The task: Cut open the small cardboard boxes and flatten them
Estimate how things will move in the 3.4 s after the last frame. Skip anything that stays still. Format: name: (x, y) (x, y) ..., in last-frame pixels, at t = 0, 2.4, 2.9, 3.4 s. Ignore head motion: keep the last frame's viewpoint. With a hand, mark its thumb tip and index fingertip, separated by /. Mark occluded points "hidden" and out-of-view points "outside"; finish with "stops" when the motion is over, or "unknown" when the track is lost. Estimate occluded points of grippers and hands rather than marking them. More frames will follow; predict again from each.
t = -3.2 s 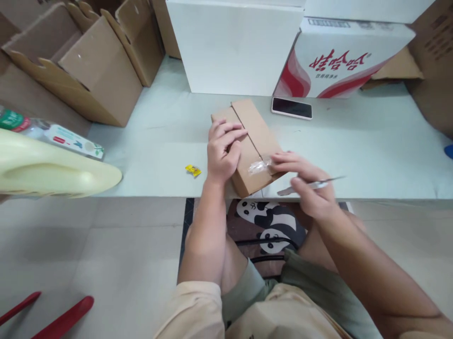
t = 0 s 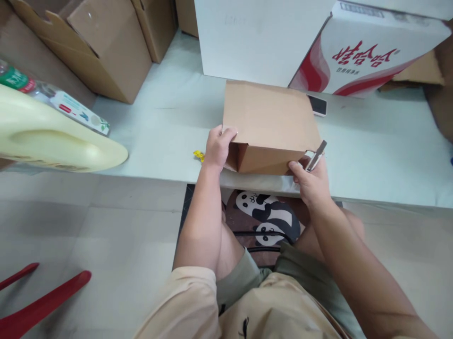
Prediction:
white utility knife: (313, 161) (396, 209) (445, 227) hidden
small brown cardboard box: (268, 127) (310, 162) (407, 153) hidden
left hand: (236, 127)/(226, 139) (270, 115)/(271, 123) (261, 119)/(271, 125) (269, 117)/(277, 127)
right hand: (290, 161)/(302, 155) (385, 193)/(374, 207) (452, 204)/(438, 217) unknown

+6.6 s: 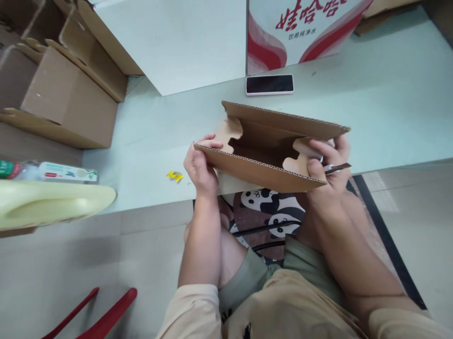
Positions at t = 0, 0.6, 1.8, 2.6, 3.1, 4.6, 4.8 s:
white utility knife: (331, 170) (334, 172) (317, 165) (323, 176) (306, 189) (375, 174) (327, 181)
small brown cardboard box: (269, 149) (267, 155) (243, 133) (278, 114) (262, 133) (254, 134) (251, 135)
left hand: (194, 149)/(216, 150) (202, 148)/(212, 153) (180, 140)/(185, 133) (234, 143)/(241, 151) (239, 157)/(240, 128) (253, 144)/(263, 131) (255, 141)/(262, 132)
right hand: (309, 162)/(308, 142) (313, 165)/(315, 147) (304, 153)/(294, 149) (302, 172)/(306, 140) (284, 183)/(279, 165) (369, 178)/(348, 150) (288, 168)/(295, 160)

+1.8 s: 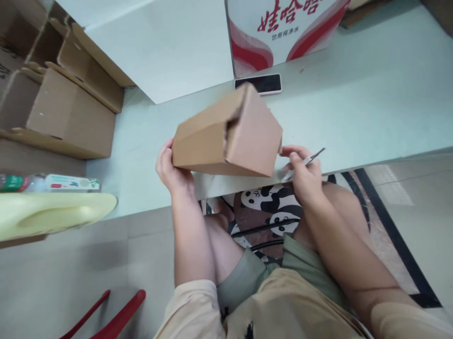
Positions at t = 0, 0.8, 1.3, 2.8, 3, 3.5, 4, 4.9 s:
white utility knife: (303, 164) (304, 175) (286, 189) (316, 182) (289, 186) (291, 185) (313, 155) (284, 152)
small brown cardboard box: (228, 137) (260, 116) (240, 137) (235, 138) (233, 139) (234, 138) (222, 140) (230, 128)
left hand: (168, 148)/(173, 141) (222, 147)/(231, 153) (220, 161)/(219, 133) (235, 148)/(245, 134) (235, 146)/(245, 135) (232, 147)/(242, 134) (214, 161)/(225, 149) (196, 150)/(198, 146)
right hand: (289, 153)/(281, 149) (284, 172)/(285, 141) (267, 184)/(257, 168) (321, 180)/(314, 152) (264, 171)/(270, 162) (269, 174)/(270, 170) (298, 144)/(303, 133) (258, 161)/(276, 143)

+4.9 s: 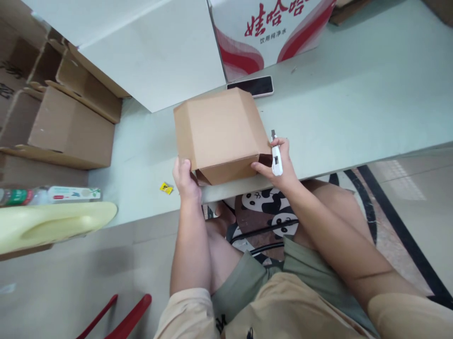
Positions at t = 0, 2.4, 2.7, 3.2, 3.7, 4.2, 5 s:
white utility knife: (276, 155) (293, 155) (288, 152) (271, 155) (251, 159) (251, 159) (160, 148)
small brown cardboard box: (221, 135) (218, 160) (199, 143) (211, 133) (357, 114) outside outside
left hand: (187, 158)/(191, 154) (166, 154)/(181, 152) (159, 157)/(165, 153) (165, 152)/(170, 148) (190, 143)/(205, 142) (184, 140)/(199, 143) (128, 171)/(134, 174)
right hand: (251, 165)/(269, 146) (268, 155)/(278, 149) (276, 150)/(280, 142) (265, 163)/(259, 160) (385, 163)/(394, 170) (403, 23)/(405, 25) (178, 154)/(180, 141)

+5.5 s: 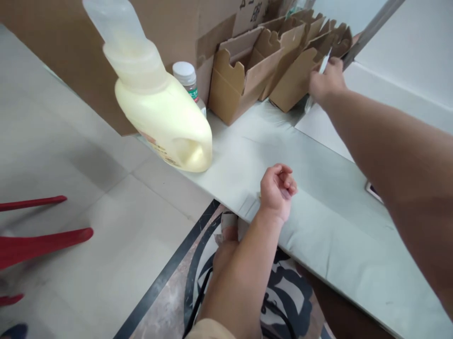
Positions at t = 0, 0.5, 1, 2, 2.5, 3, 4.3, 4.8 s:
white utility knife: (339, 140) (325, 93) outside outside hidden outside outside outside
small brown cardboard box: (304, 73) (296, 78) (424, 257) (355, 182) outside (395, 189) (386, 184) (384, 188)
left hand: (280, 167)/(287, 173) (278, 167)/(284, 175) (384, 201)/(376, 199) (354, 190)/(339, 190) unknown

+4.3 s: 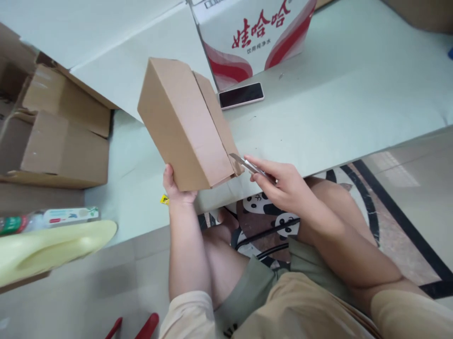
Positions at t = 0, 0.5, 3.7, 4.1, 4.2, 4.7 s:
white utility knife: (253, 169) (257, 170) hidden (408, 16) (325, 74) (82, 155)
small brown cardboard box: (188, 124) (190, 128) hidden outside (303, 1) hidden
left hand: (166, 163)/(183, 154) (175, 164)/(184, 151) (145, 170)/(163, 158) (140, 167)/(161, 164) (138, 171)/(156, 168) (120, 193)/(118, 193)

